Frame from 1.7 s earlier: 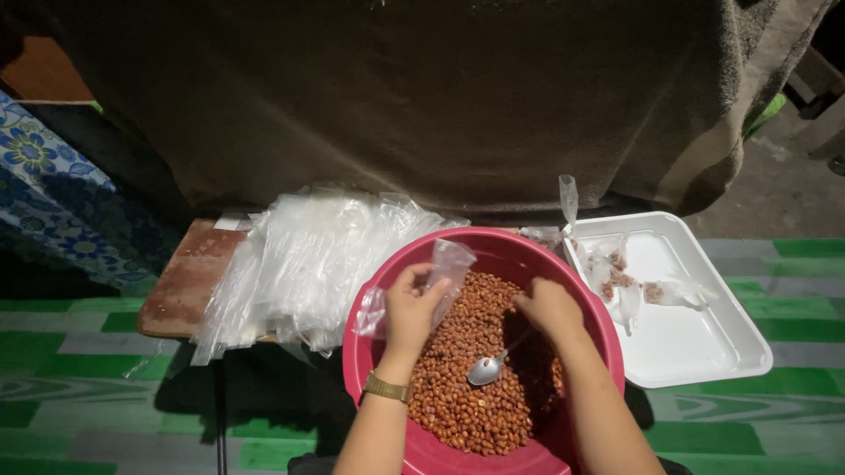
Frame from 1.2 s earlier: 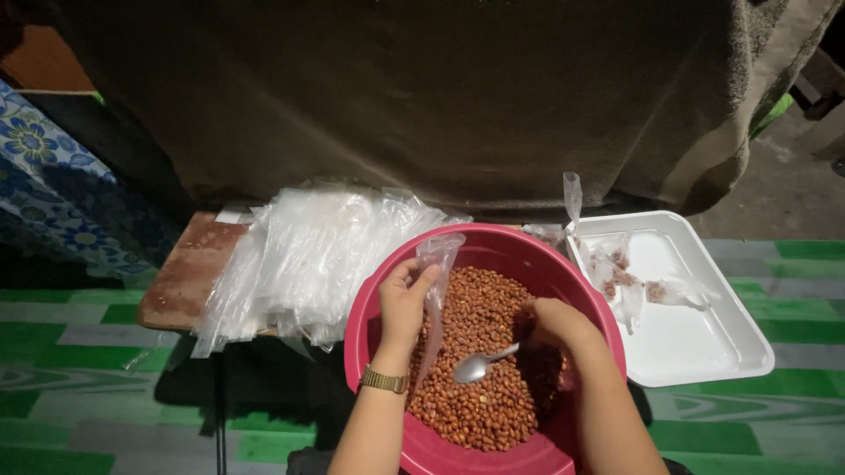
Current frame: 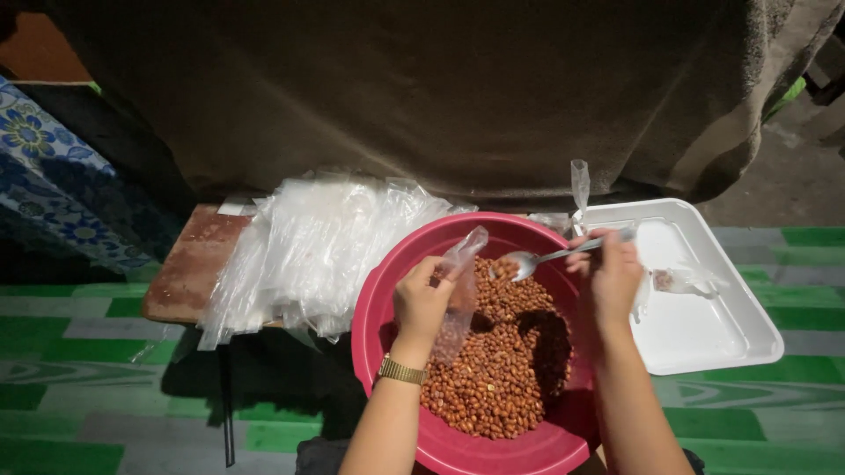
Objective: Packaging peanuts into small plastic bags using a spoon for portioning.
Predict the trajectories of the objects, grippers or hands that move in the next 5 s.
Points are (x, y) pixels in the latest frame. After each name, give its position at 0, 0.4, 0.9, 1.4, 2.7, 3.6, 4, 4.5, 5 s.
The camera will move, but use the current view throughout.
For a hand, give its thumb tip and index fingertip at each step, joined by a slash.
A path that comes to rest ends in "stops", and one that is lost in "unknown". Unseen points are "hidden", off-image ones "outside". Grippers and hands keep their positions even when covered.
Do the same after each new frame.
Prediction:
metal spoon: (561, 253) (564, 240) (496, 251) (506, 251) (508, 271) (530, 277) (502, 265) (518, 345) (518, 345)
left hand: (462, 273)/(453, 270) (468, 279)/(454, 273) (479, 289)/(476, 258) (466, 275)/(463, 252) (470, 279)/(474, 268) (446, 279)/(454, 261) (458, 278)/(465, 273) (459, 277)/(464, 275) (473, 288)/(475, 262)
right hand: (611, 231)/(593, 236) (637, 220)/(618, 223) (499, 242)/(492, 235) (527, 237)/(517, 233) (479, 285)/(472, 269) (580, 249)/(557, 266) (512, 265)/(502, 255) (582, 290)/(591, 276) (477, 258)/(476, 268)

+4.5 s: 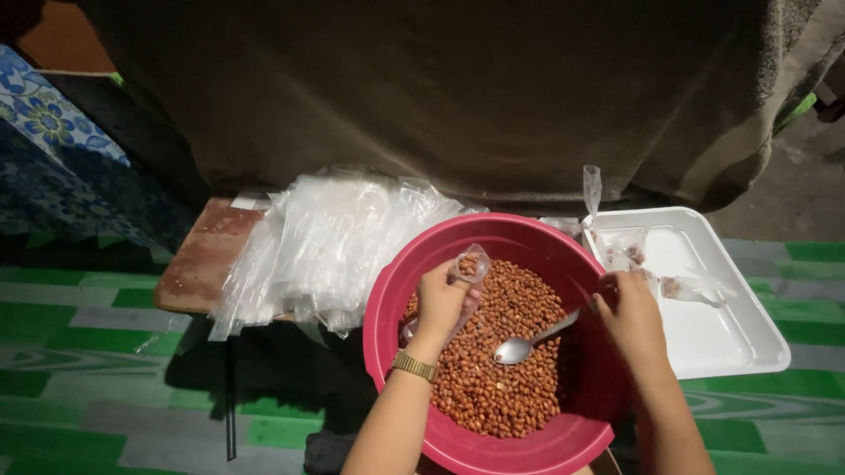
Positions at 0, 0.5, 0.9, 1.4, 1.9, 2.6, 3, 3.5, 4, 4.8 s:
small clear plastic bag: (466, 280) (476, 288) (491, 277) (522, 271) (479, 291) (487, 290) (482, 284) (476, 277) (489, 272) (483, 283)
left hand: (472, 275)/(477, 273) (486, 286)/(488, 261) (519, 312)/(498, 261) (495, 293)/(493, 314) (470, 280)/(474, 278) (486, 284)/(476, 276) (481, 266)/(481, 263) (471, 265)/(476, 259) (485, 273)/(483, 267) (485, 284)/(482, 278)
right hand: (592, 293)/(601, 279) (493, 256)/(491, 265) (501, 242)/(497, 248) (494, 264)/(496, 262) (464, 277)/(477, 284) (483, 275)/(479, 269) (489, 279)/(481, 260) (467, 280)/(476, 272) (488, 274)/(493, 270) (484, 279)/(487, 280)

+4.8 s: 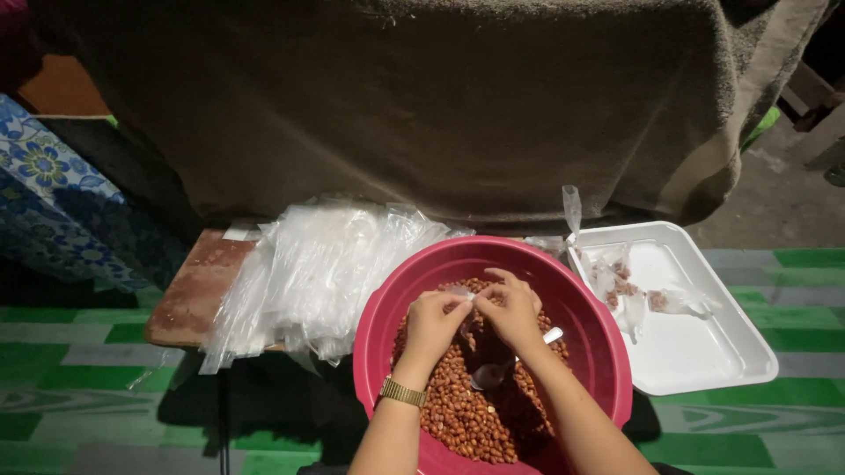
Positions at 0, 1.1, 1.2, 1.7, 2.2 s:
small clear plastic bag: (469, 306) (489, 294) (497, 293) (624, 283) (617, 303)
left hand: (472, 307)/(470, 301) (501, 314)/(492, 309) (501, 308)/(500, 303) (361, 231)/(356, 225) (464, 321)/(477, 314)
right hand: (472, 302)/(475, 302) (485, 294)/(494, 275) (497, 288)/(502, 278) (623, 272)/(634, 260) (483, 256)/(465, 245)

